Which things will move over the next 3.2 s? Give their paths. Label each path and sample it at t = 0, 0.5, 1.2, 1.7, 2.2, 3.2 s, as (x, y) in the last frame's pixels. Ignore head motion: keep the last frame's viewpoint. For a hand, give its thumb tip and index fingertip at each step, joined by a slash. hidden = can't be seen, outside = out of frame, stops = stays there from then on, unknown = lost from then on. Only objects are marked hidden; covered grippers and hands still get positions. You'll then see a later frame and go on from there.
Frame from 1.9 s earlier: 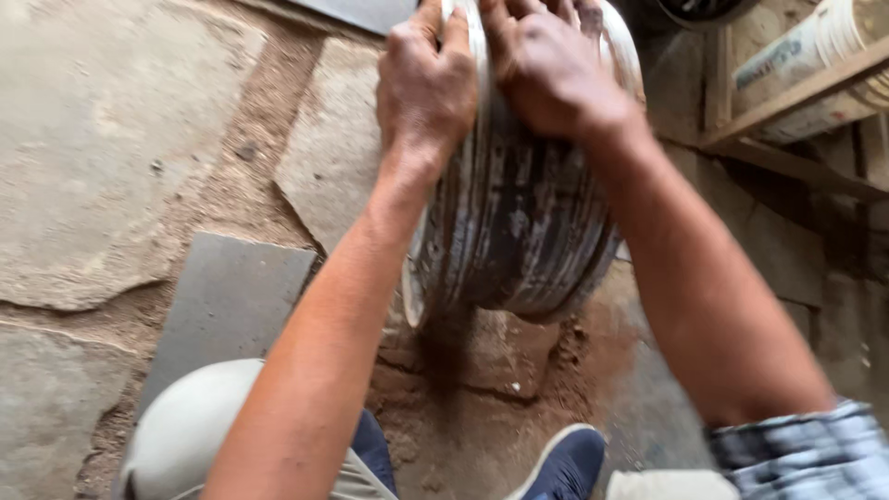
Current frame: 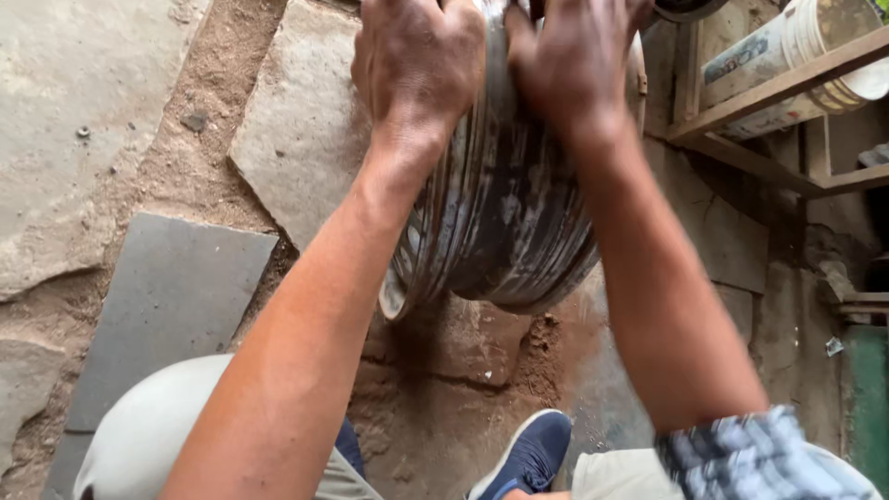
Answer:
left hand: outside (445, 4)/(436, 16) (455, 11)/(449, 27) (457, 10)/outside outside/(438, 11) outside/(441, 18)
right hand: (515, 19)/outside (529, 143)/(543, 117) (521, 17)/(533, 1) (521, 35)/(527, 39) (515, 16)/(523, 13) (514, 60)/(516, 59)

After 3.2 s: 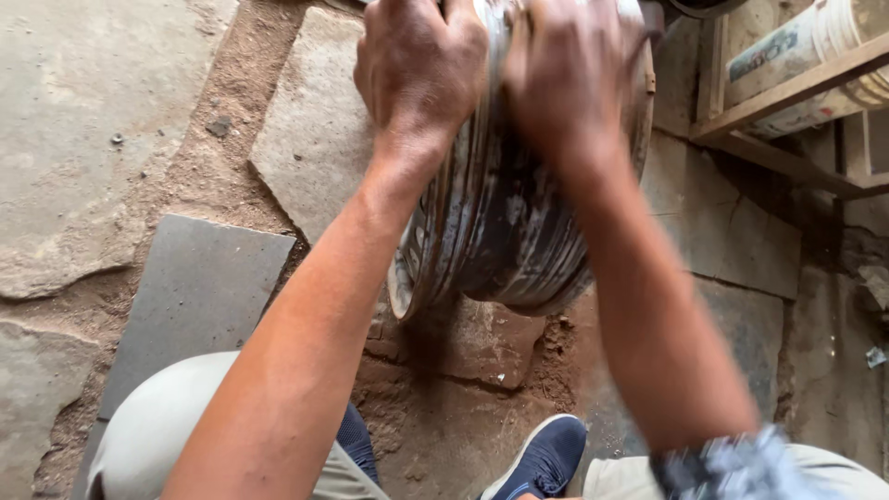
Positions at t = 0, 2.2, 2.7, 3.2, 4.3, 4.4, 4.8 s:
rusty silver steel wheel rim: (517, 139) (535, 150) (529, 160) (516, 141) (512, 128) (519, 129) (507, 134)
small folded piece of brown sandpaper: hidden hidden hidden hidden hidden (535, 103) (551, 113)
left hand: (449, 1)/(448, 21) (480, 133)/(445, 56) (460, 59)/outside (438, 26)/(453, 7) outside/(450, 29) outside/(447, 51) outside
right hand: (520, 59)/(523, 58) (521, 107)/(520, 41) (502, 56)/(491, 33) (507, 49)/(489, 34) (494, 82)/(520, 31) (483, 174)/(517, 108) (482, 70)/(474, 38)

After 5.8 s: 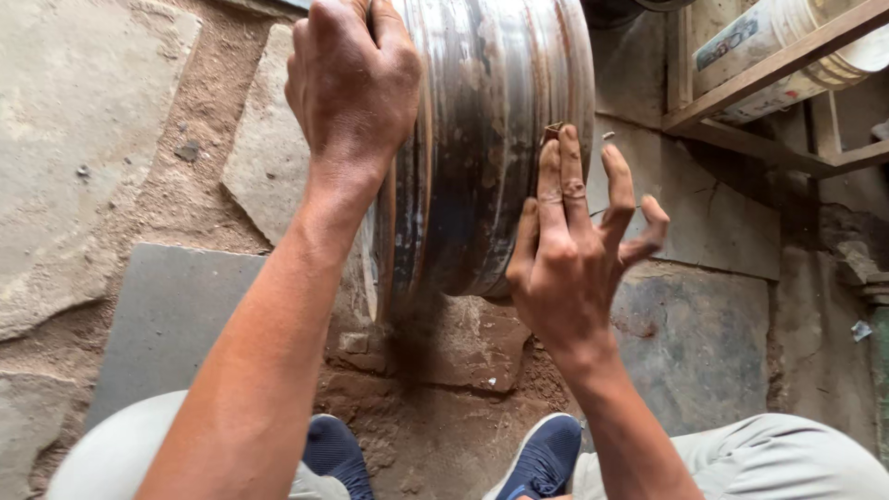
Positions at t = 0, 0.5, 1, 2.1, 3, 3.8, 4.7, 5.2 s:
small folded piece of brown sandpaper: (553, 132) hidden hidden (524, 55) (550, 119) hidden hidden hidden
left hand: outside/(389, 49) (366, 13)/(380, 17) (368, 15)/outside (377, 21)/(394, 33) (387, 22)/(404, 57) (392, 20)/(411, 68) (396, 38)/(389, 13) (393, 24)/(414, 75)
right hand: (524, 182)/(548, 139) (526, 132)/(540, 90) (541, 115)/(542, 71) (532, 61)/(527, 37) (543, 113)/(561, 113) unknown

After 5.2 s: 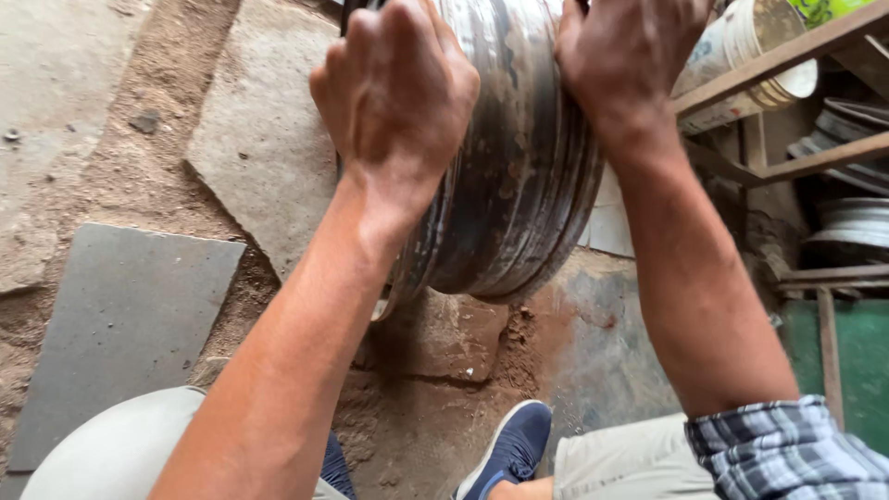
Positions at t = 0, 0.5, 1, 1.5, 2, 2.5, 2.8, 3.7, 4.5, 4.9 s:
rusty silver steel wheel rim: (483, 132) (480, 135) (483, 124) (484, 130) (474, 113) (466, 114) (471, 117) (484, 120) stops
left hand: outside/(432, 59) (420, 6)/(427, 34) outside/(427, 24) outside outside outside outside outside (400, 14)/outside (399, 13)/outside

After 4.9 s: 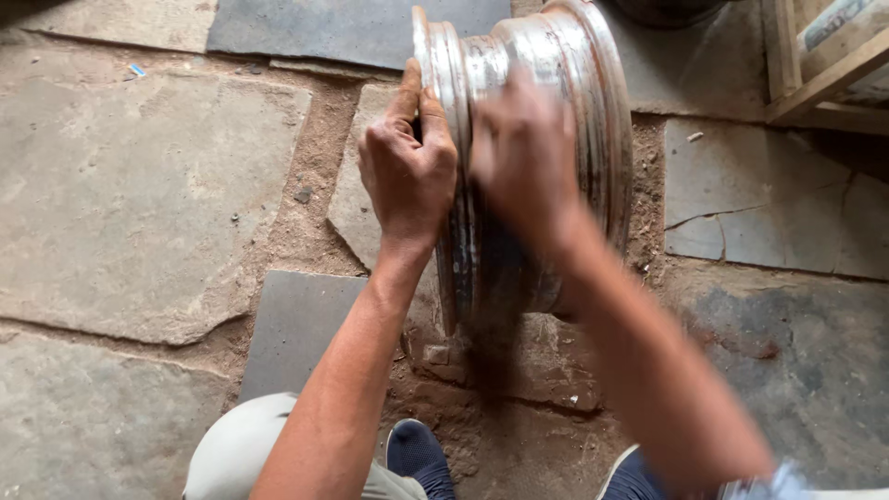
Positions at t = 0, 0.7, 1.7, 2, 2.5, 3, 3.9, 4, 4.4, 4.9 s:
small folded piece of brown sandpaper: hidden (462, 45) (480, 162) (485, 199) (537, 78) (514, 86) (514, 80) (515, 79) (524, 73) (503, 50)
left hand: (426, 105)/(410, 72) (421, 98)/(403, 67) (426, 124)/(411, 89) (428, 109)/(411, 74) (273, 232)/(229, 176) (313, 276)/(267, 224) (271, 303)/(213, 251) (269, 298)/(209, 246) (285, 260)/(225, 206) (309, 175)/(260, 114)
right hand: (487, 114)/(480, 124) (477, 74)/(470, 69) (479, 61)/(466, 61) (506, 209)/(498, 176) (546, 108)/(545, 80) (526, 109)/(522, 80) (527, 93)/(522, 75) (530, 96)/(524, 74) (533, 95)/(530, 77) (510, 69)/(512, 41)

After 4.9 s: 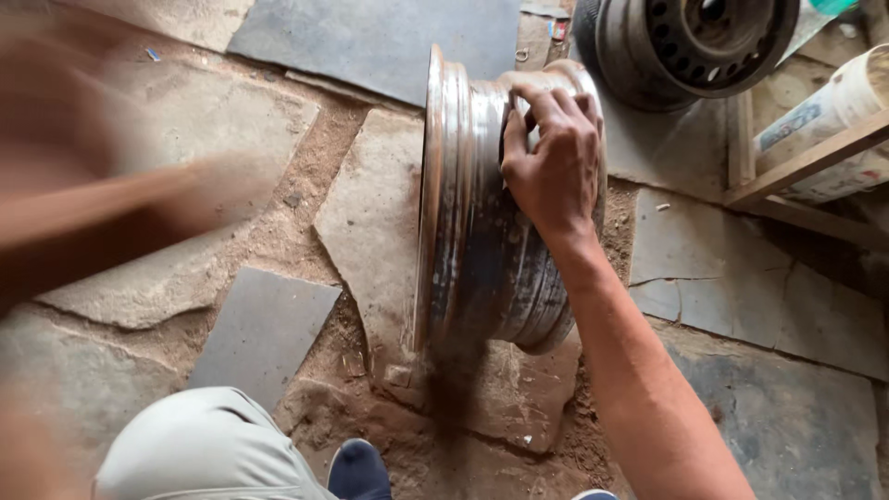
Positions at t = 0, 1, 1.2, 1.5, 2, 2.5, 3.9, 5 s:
rusty silver steel wheel rim: (507, 206) (488, 183) (486, 180) (484, 176) (488, 179) (478, 180) (486, 233) (492, 210)
left hand: (330, 167)/(295, 109) (435, 116)/(406, 74) (432, 117)/(404, 75) (431, 114)/(404, 77) (433, 113)/(410, 75) (426, 117)/(404, 81) (425, 175)/(396, 134) (411, 102)/(399, 86)
right hand: (517, 117)/(521, 94) (494, 171)/(493, 134) (474, 114)/(475, 97) (477, 171)/(472, 135) (464, 153)/(461, 114) (474, 177)/(475, 141) (483, 267)/(462, 204) (473, 207)/(461, 152)

